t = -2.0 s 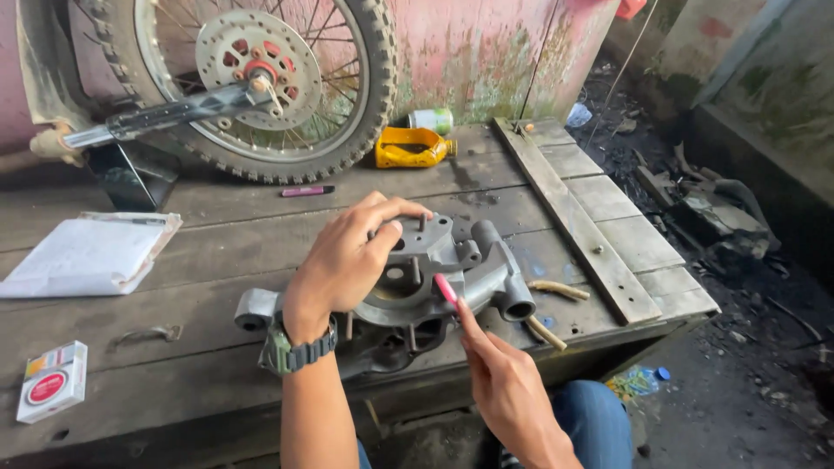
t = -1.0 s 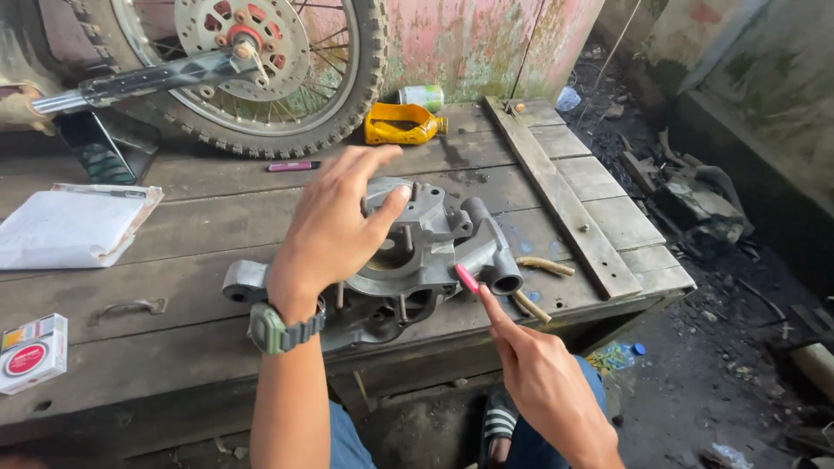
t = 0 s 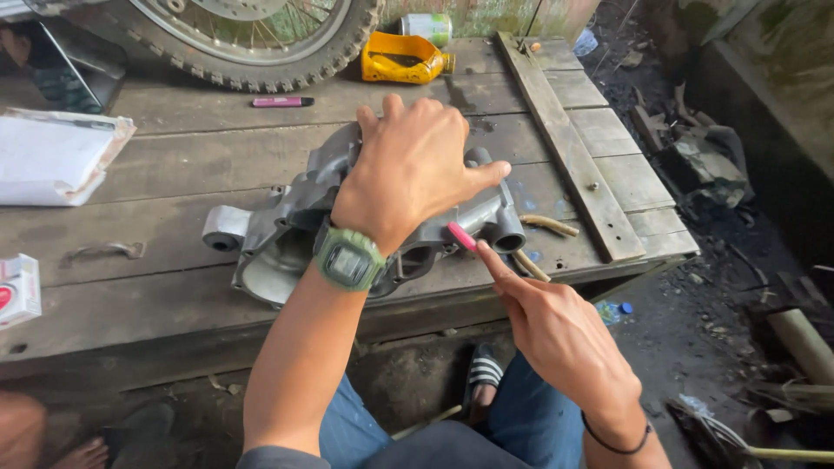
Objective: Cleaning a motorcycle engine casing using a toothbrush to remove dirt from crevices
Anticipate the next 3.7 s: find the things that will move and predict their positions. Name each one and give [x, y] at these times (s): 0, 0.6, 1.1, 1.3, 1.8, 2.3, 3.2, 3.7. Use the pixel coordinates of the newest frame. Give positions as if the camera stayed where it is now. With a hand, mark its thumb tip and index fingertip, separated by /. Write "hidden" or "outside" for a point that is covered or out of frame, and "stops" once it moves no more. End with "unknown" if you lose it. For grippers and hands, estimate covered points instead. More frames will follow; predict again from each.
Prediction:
pink toothbrush: [467, 241] [454, 255] [463, 241] [480, 229] [482, 228] [457, 247] [464, 246] [456, 248]
grey metal engine casing: [365, 219] [368, 217] [384, 217] [387, 218] [391, 214] [392, 216] [382, 225] [377, 225]
left hand: [509, 166]/[446, 151] [484, 147]/[433, 167] [496, 149]/[456, 174] [504, 170]/[459, 178] [497, 178]/[471, 179] [493, 174]/[476, 181] [490, 177]/[478, 186] [489, 180]/[472, 188]
right hand: [507, 299]/[477, 240] [474, 299]/[461, 251] [480, 296]/[473, 250] [487, 274]/[489, 239] [489, 273]/[493, 235] [476, 301]/[469, 253] [487, 307]/[477, 249] [471, 304]/[468, 254]

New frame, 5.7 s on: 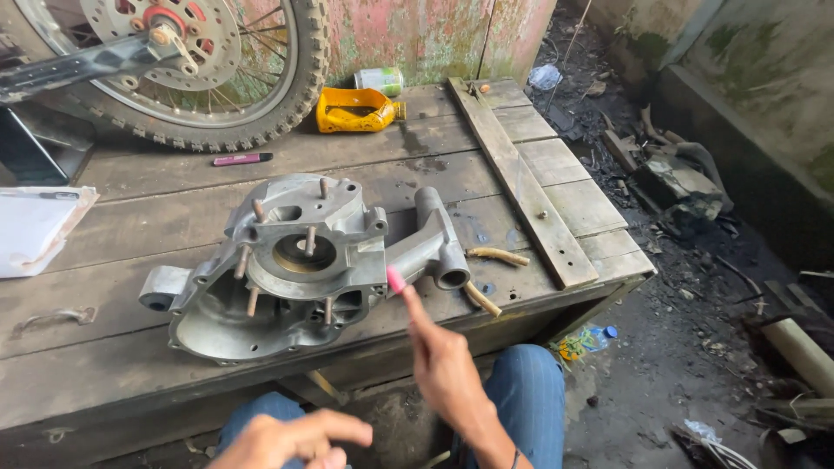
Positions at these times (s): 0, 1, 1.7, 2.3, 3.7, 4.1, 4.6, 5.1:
pink toothbrush: [397, 283] [407, 276] [427, 261] [414, 269] [396, 287] [392, 297] [418, 260] [402, 274]
left hand: [344, 455]/[369, 443] [420, 226]/[374, 223] [413, 219]/[380, 225] [402, 224]/[362, 237] [394, 227]/[374, 228] stops
right hand: [412, 331]/[409, 285] [425, 325]/[421, 279] [442, 314]/[430, 268] [434, 320]/[426, 271] [410, 335]/[402, 283] [404, 340]/[396, 291] [431, 312]/[427, 264] [419, 321]/[414, 276]

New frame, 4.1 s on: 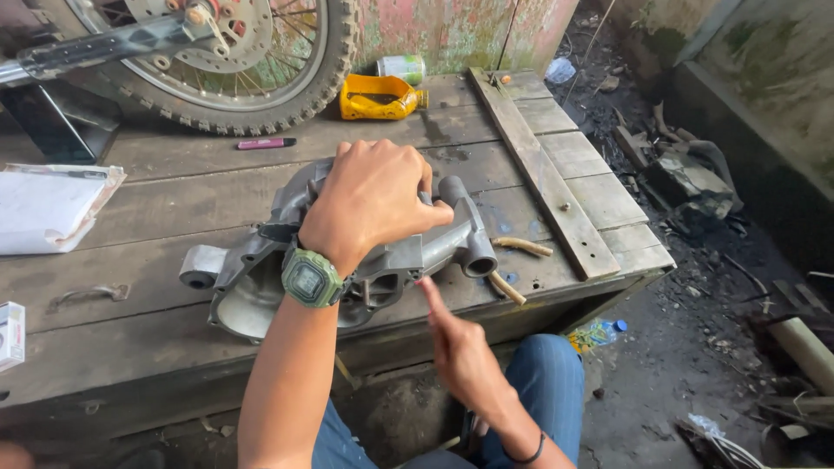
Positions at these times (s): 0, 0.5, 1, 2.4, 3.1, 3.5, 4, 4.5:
pink toothbrush: [422, 281] [449, 246] [433, 259] [425, 279] [452, 253] [432, 270] [442, 258] [455, 248]
right hand: [434, 324]/[427, 276] [460, 297]/[458, 250] [449, 305]/[444, 261] [437, 328]/[431, 280] [460, 300]/[461, 256] [443, 320]/[443, 273] [455, 314]/[453, 263] [463, 295]/[466, 251]

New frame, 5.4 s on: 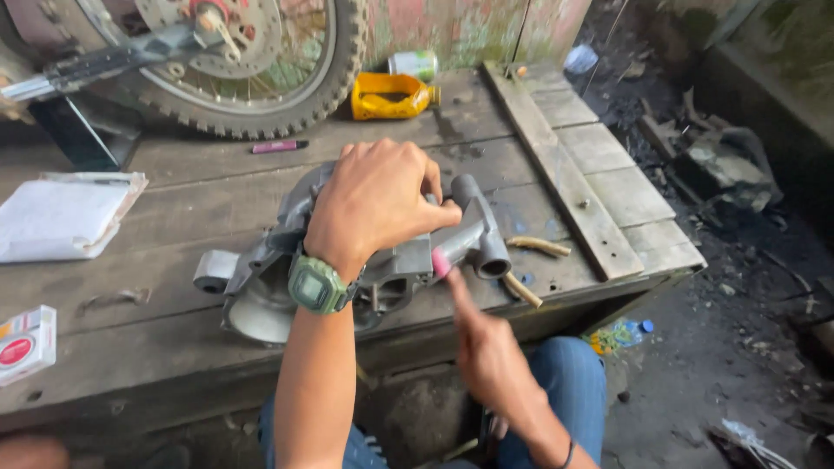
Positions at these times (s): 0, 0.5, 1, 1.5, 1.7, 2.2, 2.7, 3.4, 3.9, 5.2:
pink toothbrush: [443, 266] [452, 263] [454, 265] [464, 251] [445, 267] [433, 285] [438, 279] [461, 261] [447, 274] [440, 295]
grey metal engine casing: [352, 254] [353, 260] [351, 265] [349, 262] [350, 262] [346, 260] [350, 259] [352, 264] [353, 264] [344, 269]
left hand: [446, 210]/[430, 219] [454, 209]/[438, 208] [453, 218]/[439, 213] [441, 212]/[441, 218] [442, 212]/[441, 219] [449, 216]/[439, 220] [443, 211]/[437, 219] [454, 221]/[445, 219] [456, 230]/[449, 232] [466, 245]/[444, 247]
right hand: [467, 326]/[452, 264] [460, 323]/[450, 262] [461, 325]/[456, 266] [477, 301]/[478, 253] [463, 319]/[458, 267] [447, 332]/[441, 281] [451, 327]/[444, 278] [479, 315]/[466, 268] [458, 323]/[446, 272] [447, 342]/[445, 293]

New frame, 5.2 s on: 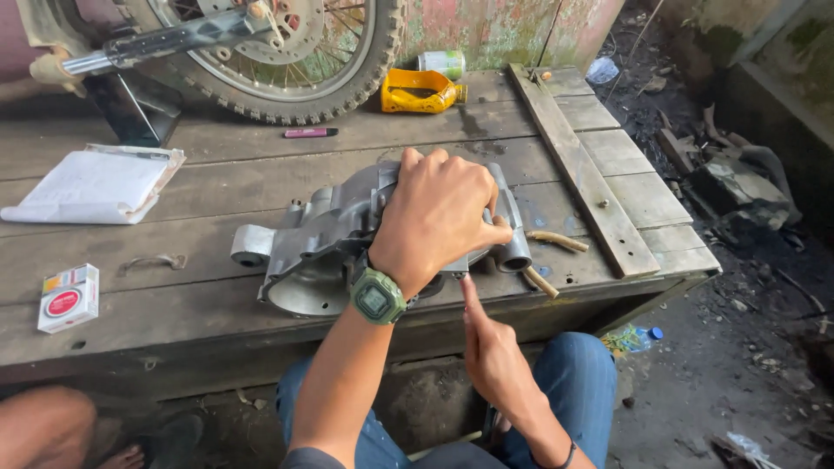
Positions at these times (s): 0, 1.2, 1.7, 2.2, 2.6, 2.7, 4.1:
pink toothbrush: [464, 276] [487, 246] [464, 269] [469, 257] [458, 275] [490, 239] [485, 241]
left hand: [497, 225]/[475, 225] [497, 218]/[485, 217] [498, 214]/[482, 216] [491, 212]/[479, 211] [490, 208]/[478, 209] [487, 207]/[474, 210] [479, 199]/[471, 195]
right hand: [468, 320]/[468, 274] [501, 301]/[497, 246] [474, 315]/[470, 267] [481, 314]/[473, 255] [482, 315]/[472, 263] [501, 287]/[503, 242] [494, 287]/[495, 242]

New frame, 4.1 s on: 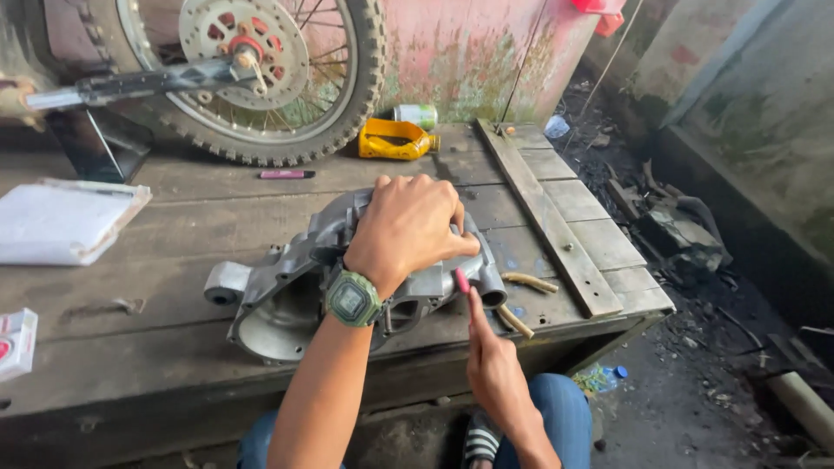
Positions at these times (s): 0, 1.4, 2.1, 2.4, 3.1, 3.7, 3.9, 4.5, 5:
pink toothbrush: [464, 284] [449, 298] [449, 289] [444, 305] [463, 278] [460, 285] [453, 293] [457, 287] [445, 300]
right hand: [474, 329]/[474, 284] [456, 340]/[455, 295] [457, 336]/[456, 292] [451, 352]/[448, 301] [467, 327]/[475, 283] [466, 341]/[464, 295] [469, 345]/[463, 297] [464, 335]/[468, 291] [455, 345]/[455, 300]

